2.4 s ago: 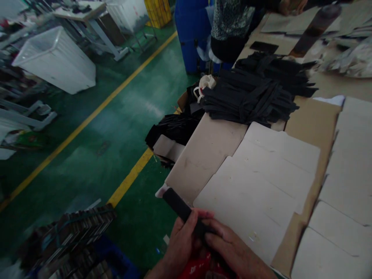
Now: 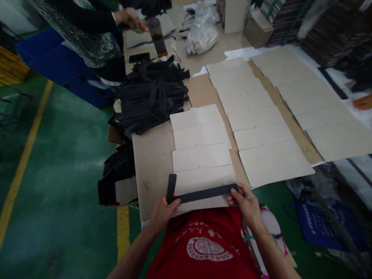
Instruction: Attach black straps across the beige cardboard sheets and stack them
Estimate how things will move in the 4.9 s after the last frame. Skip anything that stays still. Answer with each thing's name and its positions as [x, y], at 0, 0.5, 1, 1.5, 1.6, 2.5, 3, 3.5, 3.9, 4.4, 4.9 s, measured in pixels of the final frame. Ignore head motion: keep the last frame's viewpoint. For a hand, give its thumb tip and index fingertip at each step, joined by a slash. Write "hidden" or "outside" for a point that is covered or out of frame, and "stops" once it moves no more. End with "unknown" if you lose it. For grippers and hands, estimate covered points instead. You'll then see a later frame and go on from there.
black strap: [205, 194] [204, 192] [205, 188] [205, 188] [205, 188] [208, 188] [210, 190] [209, 187] stops
black strap: [171, 192] [171, 189] [173, 189] [173, 188] [174, 188] [175, 188] [173, 197] [175, 188] [176, 188] [177, 185] [173, 206]
black strap: [171, 192] [171, 189] [173, 189] [173, 188] [174, 188] [175, 188] [173, 197] [175, 188] [176, 188] [177, 185] [173, 206]
black strap: [171, 192] [171, 189] [173, 189] [173, 188] [174, 188] [175, 188] [173, 197] [175, 188] [176, 188] [177, 185] [173, 206]
left hand: [179, 200]/[179, 199] [179, 195]/[179, 194] [179, 193]/[178, 192] [179, 193]/[177, 191] [179, 193]/[177, 190] [180, 193]/[178, 189] [179, 199]/[179, 198] [179, 191]/[178, 188] [180, 190]/[178, 188] [179, 190]/[175, 187] [180, 197]/[188, 188]
right hand: [231, 188]/[232, 186] [232, 188]/[234, 191] [231, 183]/[233, 186] [230, 182]/[232, 185] [231, 182]/[232, 184] [230, 182]/[235, 182] [230, 184]/[236, 183] [230, 184]/[236, 184] [230, 184]/[236, 183] [229, 183]/[234, 183] [230, 190]/[224, 183]

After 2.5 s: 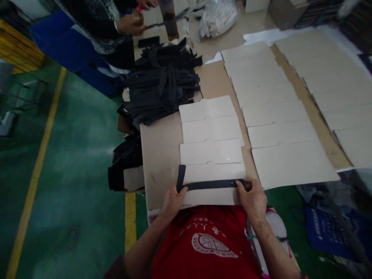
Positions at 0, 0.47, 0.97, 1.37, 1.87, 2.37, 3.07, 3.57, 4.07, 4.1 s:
black strap: [214, 184] [217, 187] [216, 184] [216, 184] [215, 184] [213, 183] [213, 182] [214, 189] [191, 199] [191, 199]
black strap: [180, 182] [179, 191] [180, 181] [181, 181] [182, 179] [178, 199] [175, 198] [178, 198] [157, 198] [160, 196]
black strap: [180, 182] [179, 191] [180, 181] [181, 181] [182, 179] [178, 199] [175, 198] [178, 198] [157, 198] [160, 196]
black strap: [180, 182] [179, 191] [180, 181] [181, 181] [182, 179] [178, 199] [175, 198] [178, 198] [157, 198] [160, 196]
beige cardboard sheet: [213, 184] [213, 184] [213, 184] [213, 184] [213, 184] [213, 184] [213, 184] [212, 192] [190, 202] [190, 203]
left hand: [185, 187]/[183, 183] [184, 193]/[184, 192] [185, 185]/[183, 182] [185, 184]/[183, 182] [184, 184]/[181, 180] [186, 192]/[193, 183] [181, 196]/[190, 184] [175, 203]/[181, 187] [162, 202]/[166, 203] [164, 200]/[170, 203]
right hand: [238, 181]/[244, 181] [238, 182]/[245, 182] [238, 182]/[245, 183] [238, 182]/[245, 183] [238, 182]/[243, 182] [239, 190]/[231, 181] [244, 194]/[241, 180] [242, 199]/[245, 190] [217, 198]/[217, 198] [215, 197]/[215, 200]

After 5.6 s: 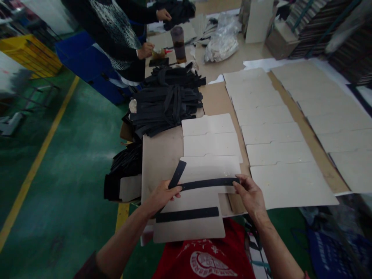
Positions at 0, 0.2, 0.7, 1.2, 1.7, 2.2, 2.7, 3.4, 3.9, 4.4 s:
black strap: [209, 183] [209, 178] [210, 174] stops
black strap: [174, 181] [175, 175] [177, 173] [178, 172] [178, 172] [178, 172] [178, 172] [181, 181] [181, 171] [181, 171]
black strap: [174, 181] [175, 175] [177, 173] [178, 172] [178, 172] [178, 172] [178, 172] [181, 181] [181, 171] [181, 171]
left hand: [182, 188]/[182, 188] [185, 179]/[183, 178] [185, 176]/[184, 176] [186, 175]/[184, 175] [186, 174]/[184, 172] [186, 174]/[184, 172] [186, 174]/[184, 172] [185, 183]/[186, 182] [184, 175]/[183, 173] [184, 174]/[181, 172]
right hand: [234, 181]/[235, 178] [236, 175]/[235, 174] [234, 171]/[235, 171] [235, 169]/[235, 170] [235, 169]/[235, 169] [235, 169]/[235, 168] [235, 169]/[235, 168] [234, 171]/[235, 171] stops

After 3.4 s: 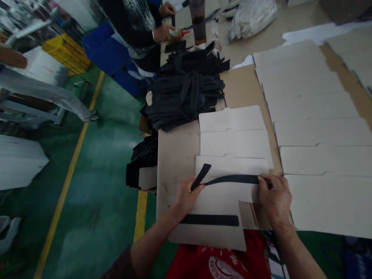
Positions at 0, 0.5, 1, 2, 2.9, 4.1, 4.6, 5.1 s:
black strap: [234, 178] [230, 177] [230, 178] [230, 177] [230, 176] [234, 166] [209, 219] [209, 216]
black strap: [196, 182] [196, 170] [197, 170] [199, 168] [189, 186] [182, 160] [172, 206] [167, 209]
black strap: [196, 182] [196, 170] [197, 170] [199, 168] [189, 186] [182, 160] [172, 206] [167, 209]
beige cardboard sheet: [232, 178] [232, 178] [232, 178] [232, 178] [232, 178] [235, 170] [208, 222] [208, 220]
left hand: [201, 185]/[202, 183] [200, 175]/[199, 172] [200, 174]/[197, 171] [200, 174]/[199, 172] [200, 185]/[209, 176] [194, 171]/[190, 172] [173, 220]/[172, 215] [175, 217]/[172, 209]
right hand: [261, 178]/[262, 177] [261, 178]/[262, 178] [261, 178]/[262, 178] [260, 179]/[261, 177] [260, 197]/[249, 177] [278, 199]/[283, 196] [238, 223]/[243, 218] [236, 216]/[242, 210]

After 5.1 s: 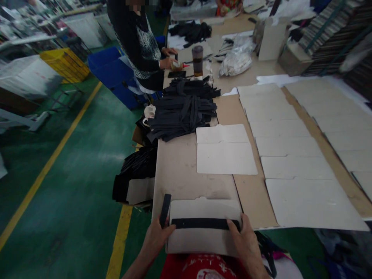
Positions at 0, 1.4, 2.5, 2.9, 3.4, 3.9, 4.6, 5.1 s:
black strap: [205, 224] hidden [206, 199] stops
black strap: [164, 217] [199, 202] [209, 173] [217, 172] [224, 157] stops
black strap: [164, 217] [196, 203] [196, 183] [198, 165] [194, 154] stops
beige cardboard sheet: [205, 226] [204, 208] stops
left hand: [172, 225]/[168, 218] [192, 205]/[193, 220] [207, 178]/[208, 181] [208, 171]/[209, 174] [202, 158]/[200, 163] [204, 155]/[201, 156] stops
right hand: [231, 219]/[235, 214] [213, 191]/[216, 197] [220, 169]/[219, 174] [241, 162]/[244, 166] [248, 155]/[249, 160] [249, 155]/[250, 159] [249, 154]/[249, 156] [249, 154]/[248, 156]

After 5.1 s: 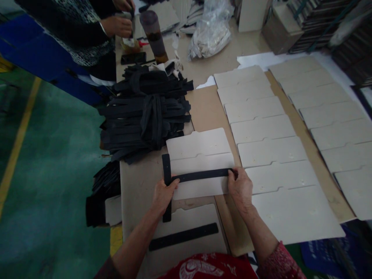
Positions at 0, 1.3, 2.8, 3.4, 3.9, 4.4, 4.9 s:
black strap: [203, 174] [203, 176] [204, 176] [206, 178] [197, 198] [182, 247] [182, 247]
black strap: [167, 182] [172, 175] [172, 193] [164, 175] [142, 201] [130, 232] [170, 182]
beige cardboard sheet: [203, 175] [203, 175] [203, 175] [206, 179] [200, 197] [184, 244] [184, 244]
left hand: [179, 179]/[176, 177] [178, 181]/[176, 177] [175, 192]/[185, 179] [174, 184]/[172, 182] [156, 212]/[152, 213] [139, 234]/[142, 232] [174, 178]/[174, 166]
right hand: [231, 171]/[230, 170] [229, 173]/[228, 171] [227, 185]/[222, 174] [229, 177]/[237, 171] [235, 203]/[241, 199] [218, 211]/[221, 201] [221, 159]/[225, 152]

